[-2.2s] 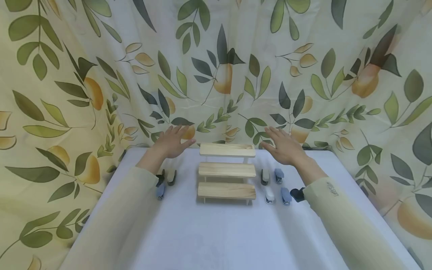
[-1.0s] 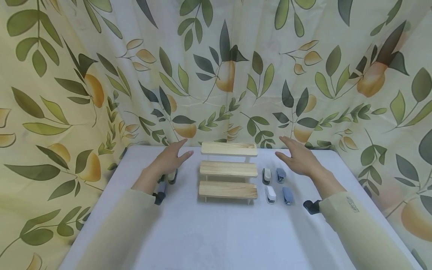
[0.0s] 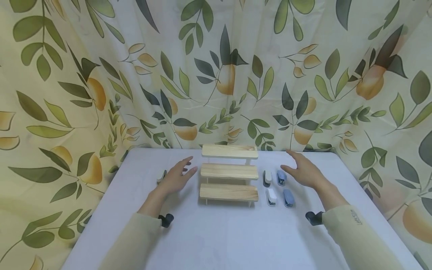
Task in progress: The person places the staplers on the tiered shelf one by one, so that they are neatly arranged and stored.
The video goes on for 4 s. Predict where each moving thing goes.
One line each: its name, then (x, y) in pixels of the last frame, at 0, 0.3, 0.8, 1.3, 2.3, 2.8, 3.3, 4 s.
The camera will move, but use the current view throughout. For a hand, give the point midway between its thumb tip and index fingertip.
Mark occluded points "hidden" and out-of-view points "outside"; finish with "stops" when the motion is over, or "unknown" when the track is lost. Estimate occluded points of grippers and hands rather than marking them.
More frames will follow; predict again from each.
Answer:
left hand: (203, 162) (203, 166) (204, 175) (208, 180) (211, 185) stops
right hand: (289, 158) (290, 161) (289, 167) (290, 170) (288, 172) stops

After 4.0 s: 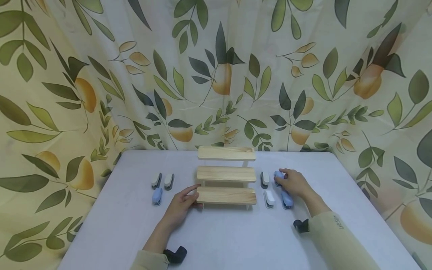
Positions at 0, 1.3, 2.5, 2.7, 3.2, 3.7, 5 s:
blue mini stapler: (279, 177) (280, 172) (267, 151) (263, 148) (253, 147) (248, 148) (244, 148)
right hand: (285, 175) (286, 168) (272, 147) (269, 144) (258, 144) (253, 144) (249, 143)

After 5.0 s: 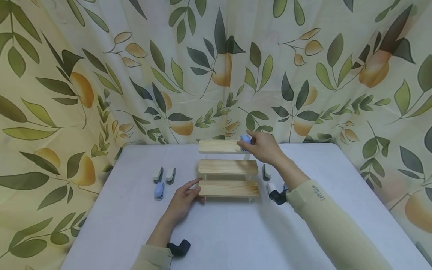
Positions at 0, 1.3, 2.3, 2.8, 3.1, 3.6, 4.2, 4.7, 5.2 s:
blue mini stapler: (288, 191) (288, 191) (288, 191) (287, 191) (286, 188) (282, 175) (268, 154) (250, 141) (236, 138)
right hand: (250, 136) (284, 164) (292, 190) (291, 190) (290, 187) (285, 174) (273, 153) (254, 140) (239, 137)

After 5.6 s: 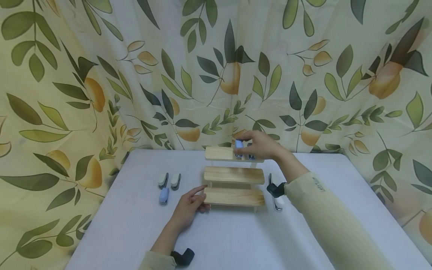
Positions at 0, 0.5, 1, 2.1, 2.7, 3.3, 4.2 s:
right hand: (242, 145) (239, 147) (239, 147) (275, 149) (280, 173) (278, 178) (278, 179)

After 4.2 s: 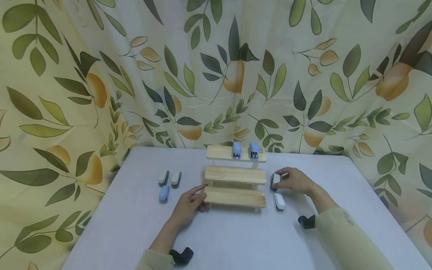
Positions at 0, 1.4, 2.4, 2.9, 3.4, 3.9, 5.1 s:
cream mini stapler: (275, 181) (278, 152) (237, 139) (228, 142) (225, 145) (221, 146) (221, 148)
right hand: (280, 180) (282, 152) (242, 139) (233, 142) (230, 146) (226, 147) (249, 132)

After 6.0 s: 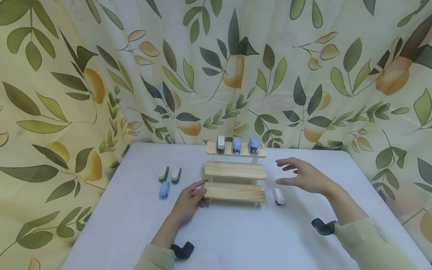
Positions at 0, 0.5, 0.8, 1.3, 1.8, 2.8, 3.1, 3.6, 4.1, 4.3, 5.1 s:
white mini stapler: (279, 197) (279, 197) (278, 195) (278, 196) (278, 195) (271, 175) (264, 174) (254, 171) stops
right hand: (282, 171) (282, 190) (283, 195) (282, 196) (282, 194) (276, 175) (269, 174) (259, 170) (259, 168) (259, 168) (263, 166)

